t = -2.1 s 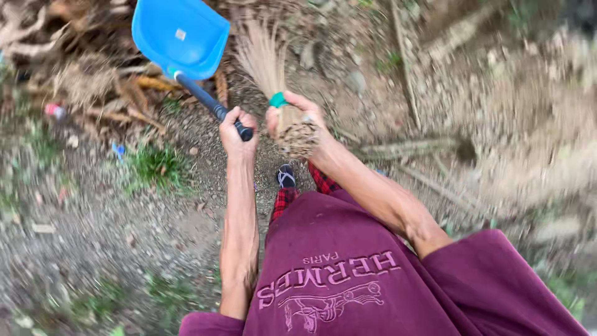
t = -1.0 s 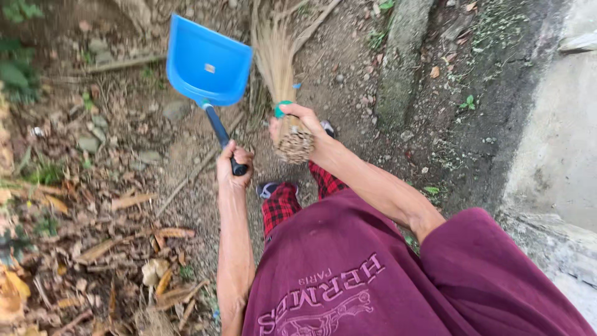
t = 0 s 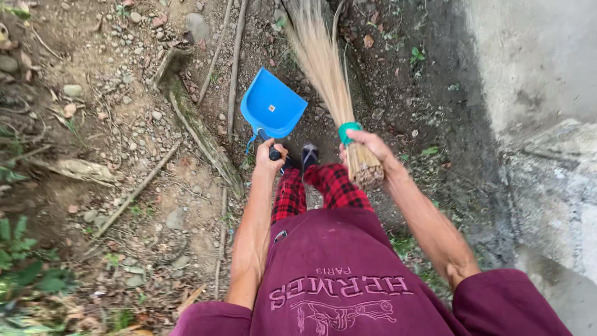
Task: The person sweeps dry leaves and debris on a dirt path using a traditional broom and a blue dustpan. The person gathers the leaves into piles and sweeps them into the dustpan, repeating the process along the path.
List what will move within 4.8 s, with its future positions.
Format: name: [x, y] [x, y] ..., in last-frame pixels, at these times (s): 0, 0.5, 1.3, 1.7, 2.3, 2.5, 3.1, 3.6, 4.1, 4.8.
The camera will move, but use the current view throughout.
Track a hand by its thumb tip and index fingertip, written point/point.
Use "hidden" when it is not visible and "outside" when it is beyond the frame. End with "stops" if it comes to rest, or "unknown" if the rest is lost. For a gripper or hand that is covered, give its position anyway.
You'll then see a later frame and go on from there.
blue dustpan with long handle: [271, 111] [298, 37] outside outside outside outside outside outside outside outside
stick broom with green band: [340, 107] [368, 11] outside outside outside outside outside outside outside outside
left hand: [274, 130]/[277, 137] [288, 68]/[287, 79] outside outside outside outside outside outside outside outside
right hand: [349, 130]/[343, 139] [372, 12]/[359, 26] outside outside outside outside outside outside outside outside

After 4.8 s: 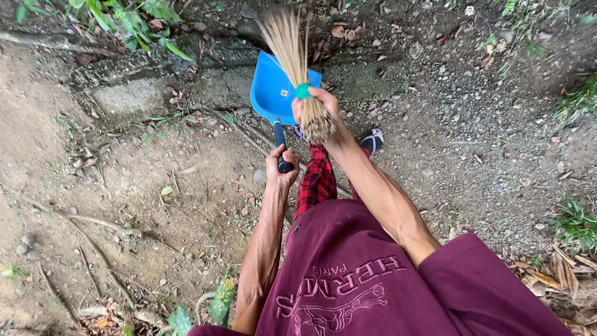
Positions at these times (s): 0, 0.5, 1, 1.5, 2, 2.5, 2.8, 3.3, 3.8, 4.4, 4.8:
blue dustpan with long handle: [282, 96] [297, 102] [314, 103] [324, 105] [329, 103] [335, 96] [345, 92] [357, 90] [369, 89] [401, 90] [415, 100]
stick broom with green band: [301, 84] [331, 95] [356, 97] [359, 97] [373, 97] [367, 95] [407, 76] [448, 72] [468, 72] [480, 98] [495, 107]
left hand: [282, 139]/[285, 149] [294, 144]/[296, 153] [308, 145]/[310, 155] [316, 146]/[319, 156] [323, 143]/[328, 151] [327, 141]/[335, 141] [328, 135]/[332, 144] [334, 132]/[338, 141] [342, 131]/[346, 140] [365, 131]/[368, 140] [373, 136]/[370, 144]
right hand: [311, 85]/[301, 93] [332, 104]/[326, 108] [358, 106]/[348, 110] [359, 107]/[351, 112] [368, 113]/[357, 118] [364, 107]/[358, 115] [413, 77]/[406, 80] [458, 72]/[442, 72] [481, 73]/[467, 71] [485, 101]/[472, 100] [506, 105]/[495, 101]

